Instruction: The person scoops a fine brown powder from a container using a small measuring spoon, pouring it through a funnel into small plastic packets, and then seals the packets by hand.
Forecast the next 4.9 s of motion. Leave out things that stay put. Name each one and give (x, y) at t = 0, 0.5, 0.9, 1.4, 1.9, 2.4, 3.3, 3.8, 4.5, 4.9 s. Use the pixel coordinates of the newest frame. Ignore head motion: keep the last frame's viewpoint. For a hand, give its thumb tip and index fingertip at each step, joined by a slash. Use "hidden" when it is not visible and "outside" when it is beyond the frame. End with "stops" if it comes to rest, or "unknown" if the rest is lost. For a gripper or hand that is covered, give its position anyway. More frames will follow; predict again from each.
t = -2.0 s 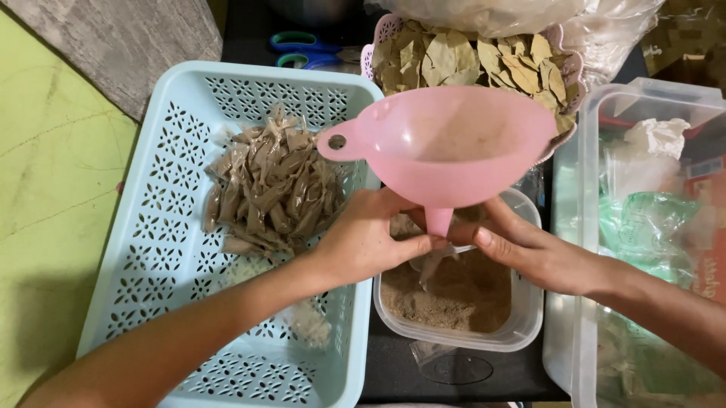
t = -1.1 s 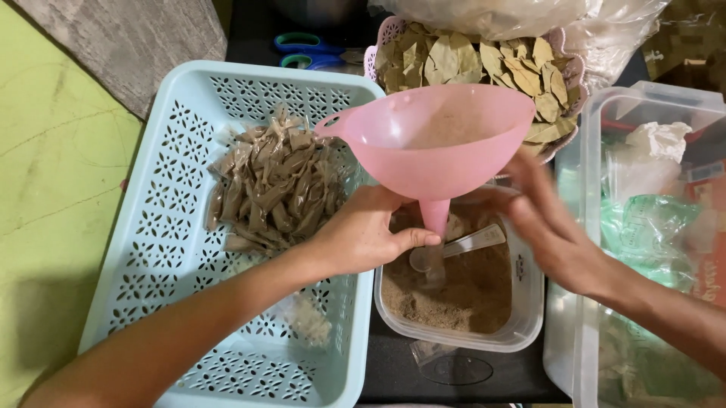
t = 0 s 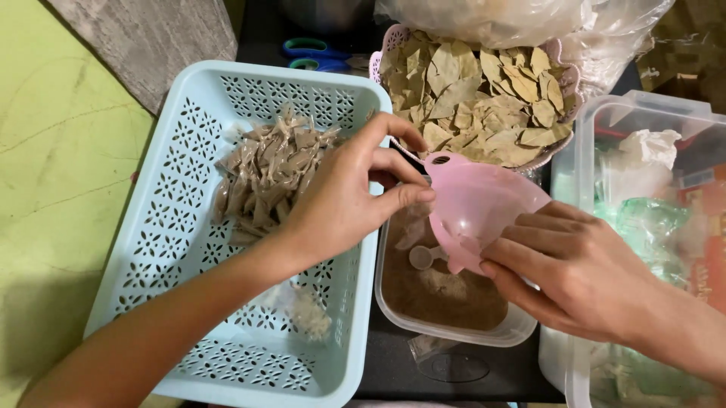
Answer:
pink plastic funnel: (490, 215) (507, 237) stops
small clear plastic packet of brown powder: (413, 222) (465, 214) (492, 192) (483, 182) (474, 184) (446, 188) (460, 189) stops
left hand: (437, 199)/(424, 149) (473, 233)/(462, 165) (455, 229)/(459, 219) (451, 230)/(451, 208) (448, 238)/(435, 228) (436, 218)/(444, 194) (436, 226)/(434, 201) (435, 230)/(446, 201) (429, 218)/(434, 205) (433, 230)/(433, 209)
right hand: (486, 264)/(488, 257) (474, 219)/(468, 203) (521, 184)/(514, 173) (516, 167)/(517, 160) (504, 154)/(511, 146) (471, 176)/(475, 165) (491, 165)/(497, 162) (484, 164)/(479, 156) (494, 164)/(500, 155) (495, 170)/(494, 157)

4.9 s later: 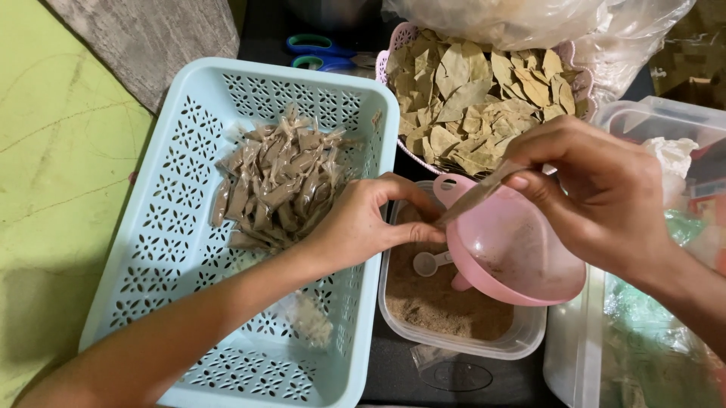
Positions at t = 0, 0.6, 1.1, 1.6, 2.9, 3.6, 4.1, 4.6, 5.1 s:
small clear plastic packet of brown powder: (474, 196) (466, 205) (466, 201) (459, 202) (454, 215) (450, 209) (459, 195) (470, 182) (478, 170)
left hand: (440, 239)/(440, 217) (440, 232)/(442, 214) (437, 235)/(444, 201) (441, 239)/(445, 202) (440, 230)/(447, 206) (436, 219)/(441, 205) (428, 195)/(440, 170) (412, 179)/(435, 165) (404, 174)/(429, 157)
right hand: (506, 181)/(506, 167) (496, 191)/(501, 176) (509, 181)/(515, 169) (503, 189)/(500, 174) (476, 212)/(478, 197) (461, 237)/(452, 187) (496, 194)/(502, 181) (513, 176)/(536, 142) (530, 163)/(528, 150)

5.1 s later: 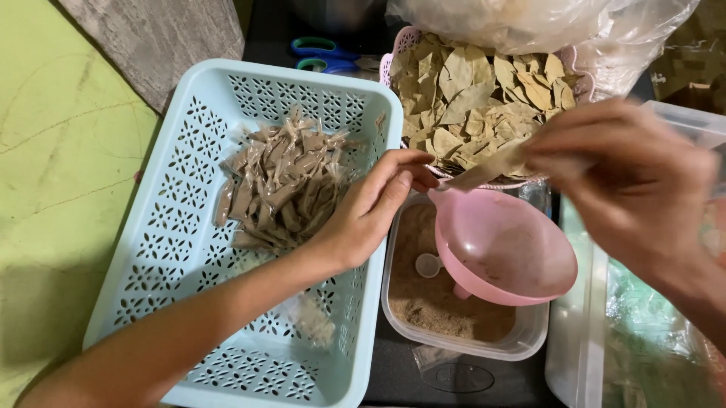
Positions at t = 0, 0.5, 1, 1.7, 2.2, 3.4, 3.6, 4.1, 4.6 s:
small clear plastic packet of brown powder: (482, 172) (487, 190) (504, 190) (482, 229) (481, 212) (495, 216) (504, 214) (501, 219) (499, 220)
left hand: (410, 175)/(433, 159) (414, 179)/(431, 160) (416, 185)/(431, 162) (419, 194)/(435, 164) (439, 208)/(449, 167) (497, 224)/(487, 217) (491, 225)/(497, 224) (493, 240)/(494, 226) (493, 246)/(482, 232)
right hand: (534, 166)/(532, 152) (539, 168)/(532, 158) (534, 176)/(510, 179) (503, 205)/(484, 205) (505, 219)/(505, 205) (518, 217)/(507, 201) (526, 209)/(521, 201) (520, 211)/(512, 206) (519, 217)/(522, 210)

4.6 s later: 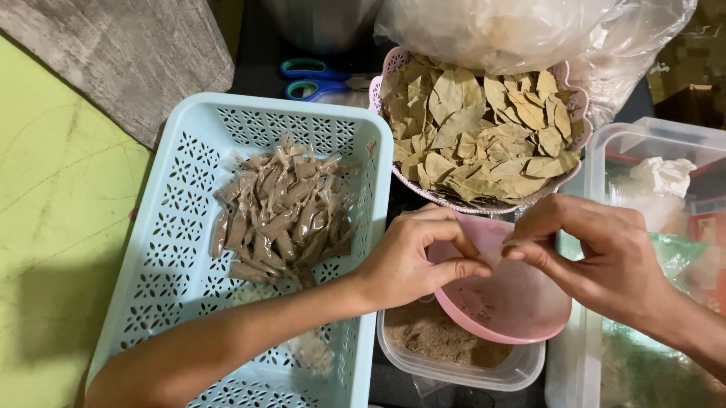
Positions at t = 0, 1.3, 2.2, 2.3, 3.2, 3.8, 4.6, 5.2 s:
small clear plastic packet of brown powder: (490, 254) (483, 253) (487, 241) (491, 241) (479, 254) (478, 247) (471, 270) (476, 259)
left hand: (485, 279)/(474, 263) (477, 251)/(476, 264) (474, 246)/(481, 251) (476, 254)/(486, 243) (480, 266)/(485, 252) (475, 262)/(481, 247) (466, 251)/(475, 236) (473, 239)/(477, 232)
right hand: (509, 254)/(512, 245) (506, 246)/(485, 223) (521, 233)/(517, 231) (525, 227)/(520, 231) (525, 205)/(521, 209) (485, 242)/(487, 240) (488, 266)/(482, 267) (502, 274)/(469, 285)

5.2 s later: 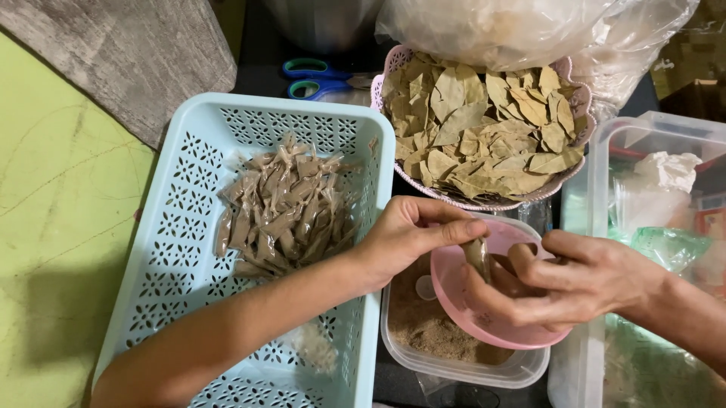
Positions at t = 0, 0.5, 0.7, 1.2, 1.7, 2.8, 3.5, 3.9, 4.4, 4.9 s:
small clear plastic packet of brown powder: (478, 255) (493, 223) (493, 242) (486, 200) (478, 226) (474, 257) (476, 264) (474, 269) stops
left hand: (474, 235)/(479, 228) (463, 218)/(463, 210) (465, 223)/(462, 215) (467, 224)/(467, 214) (472, 236)/(474, 221) (475, 236)/(478, 229) (480, 249)/(480, 234) (485, 254)/(484, 246) (484, 252)/(488, 244) (488, 264)/(487, 254)
right hand: (504, 270)/(471, 281) (517, 231)/(495, 230) (516, 261)/(479, 257) (516, 237)/(486, 228) (496, 238)/(494, 232) (501, 241)/(492, 225) (501, 239)/(500, 229) (496, 246)/(488, 227) (497, 249)/(488, 232) (498, 251)/(497, 241)

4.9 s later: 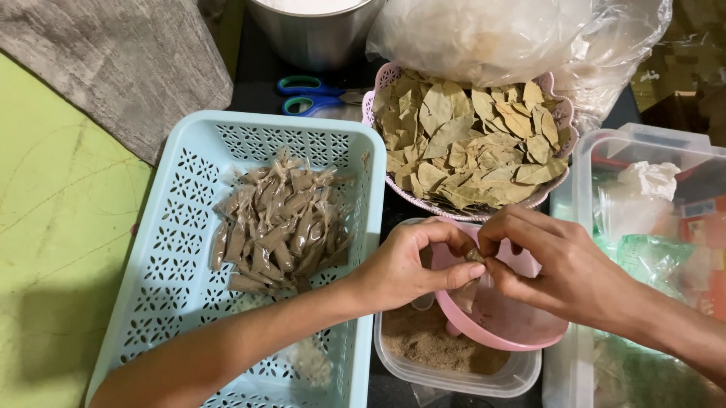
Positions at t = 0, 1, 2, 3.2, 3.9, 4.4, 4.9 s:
small clear plastic packet of brown powder: (467, 283) (463, 270) (467, 264) (465, 250) (468, 256) (465, 254) (461, 262)
left hand: (477, 274)/(477, 264) (470, 255)/(481, 253) (473, 253)/(474, 243) (469, 249)/(477, 233) (469, 261)/(467, 250) (467, 261)/(468, 247) (464, 254)/(466, 236)
right hand: (487, 261)/(486, 251) (490, 256)/(486, 244) (484, 257)/(482, 246) (478, 249)/(478, 236) (483, 252)/(505, 223) (479, 258)/(526, 241) (477, 267)/(482, 233)

